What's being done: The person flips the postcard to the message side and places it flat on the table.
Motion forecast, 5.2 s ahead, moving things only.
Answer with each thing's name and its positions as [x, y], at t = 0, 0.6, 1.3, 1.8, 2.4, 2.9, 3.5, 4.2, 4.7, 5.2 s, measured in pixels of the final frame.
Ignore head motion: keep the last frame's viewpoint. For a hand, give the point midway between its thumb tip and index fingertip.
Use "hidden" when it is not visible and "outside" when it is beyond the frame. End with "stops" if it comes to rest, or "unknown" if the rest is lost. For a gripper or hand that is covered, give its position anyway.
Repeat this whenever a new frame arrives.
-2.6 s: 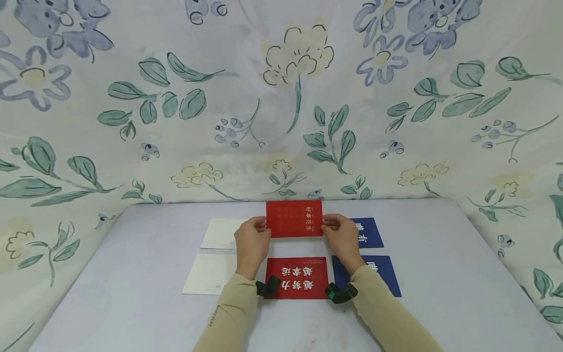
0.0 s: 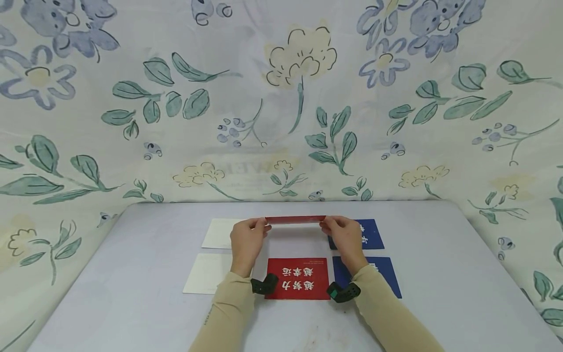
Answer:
red postcard with small lettering and white back: [296, 220] [295, 221] [297, 224] [297, 227] [298, 229] [297, 228] [295, 231] stops
left hand: [251, 218] [253, 219] [254, 221] [254, 222] [255, 224] [255, 225] [254, 226] [257, 230] stops
right hand: [311, 217] [310, 217] [311, 218] [312, 219] [311, 221] [311, 225] [307, 225] [306, 227] stops

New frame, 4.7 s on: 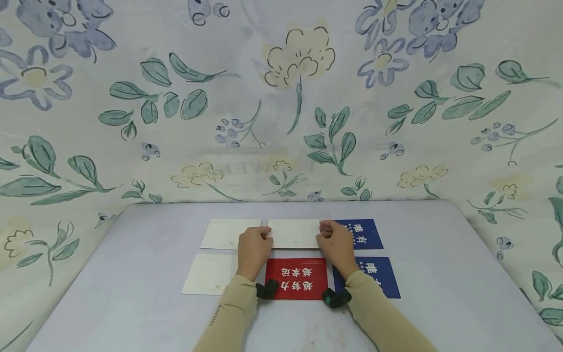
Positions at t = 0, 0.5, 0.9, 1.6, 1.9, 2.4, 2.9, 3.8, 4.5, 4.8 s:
left hand: [257, 231] [257, 232] [257, 233] [256, 227] [256, 224] [257, 219] [260, 226] [259, 259] [259, 268] [262, 270]
right hand: [305, 228] [304, 229] [304, 231] [304, 227] [300, 226] [297, 226] [293, 231] [304, 261] [306, 269] [305, 269]

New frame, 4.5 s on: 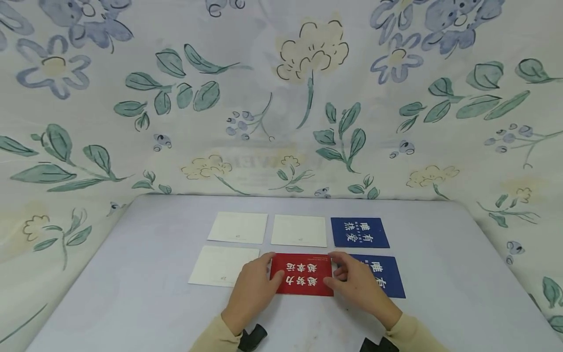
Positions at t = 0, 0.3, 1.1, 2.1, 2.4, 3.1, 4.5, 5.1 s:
red postcard with large white characters and white back: [301, 274] [301, 274] [303, 269] [302, 258] [302, 256] [302, 251] [301, 245] [301, 244]
left hand: [265, 262] [267, 264] [266, 264] [265, 255] [265, 254] [262, 250] [260, 247] [259, 247]
right hand: [311, 265] [311, 265] [316, 259] [318, 253] stops

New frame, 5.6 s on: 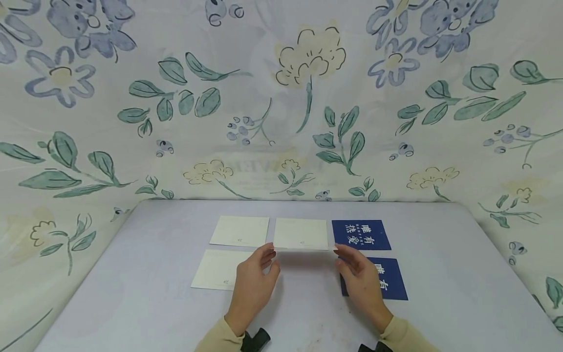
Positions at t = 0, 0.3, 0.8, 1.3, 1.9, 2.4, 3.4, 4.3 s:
red postcard with large white characters and white back: [304, 248] [304, 250] [305, 253] [306, 254] [304, 256] [301, 261] [299, 266] [299, 269]
left hand: [262, 251] [259, 249] [258, 250] [261, 253] [258, 256] [255, 257] [256, 261] [256, 264]
right hand: [321, 251] [322, 251] [323, 249] [323, 248] [319, 251] [315, 256] [313, 263] [311, 267]

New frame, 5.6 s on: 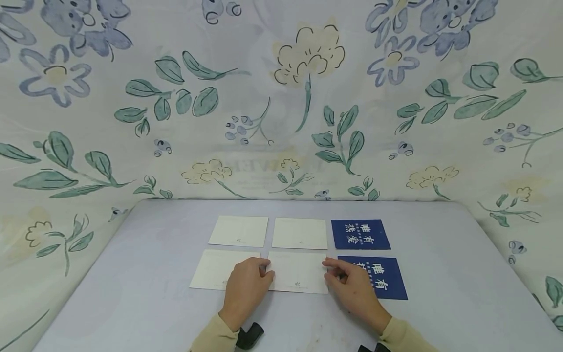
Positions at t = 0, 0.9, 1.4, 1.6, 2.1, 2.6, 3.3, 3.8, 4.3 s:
left hand: [257, 267] [258, 265] [260, 264] [261, 261] [270, 257] [289, 242] [311, 233] [324, 231] [325, 229]
right hand: [310, 268] [311, 265] [313, 260] [316, 256] [341, 239] [355, 229] [367, 225] [366, 226] [364, 231]

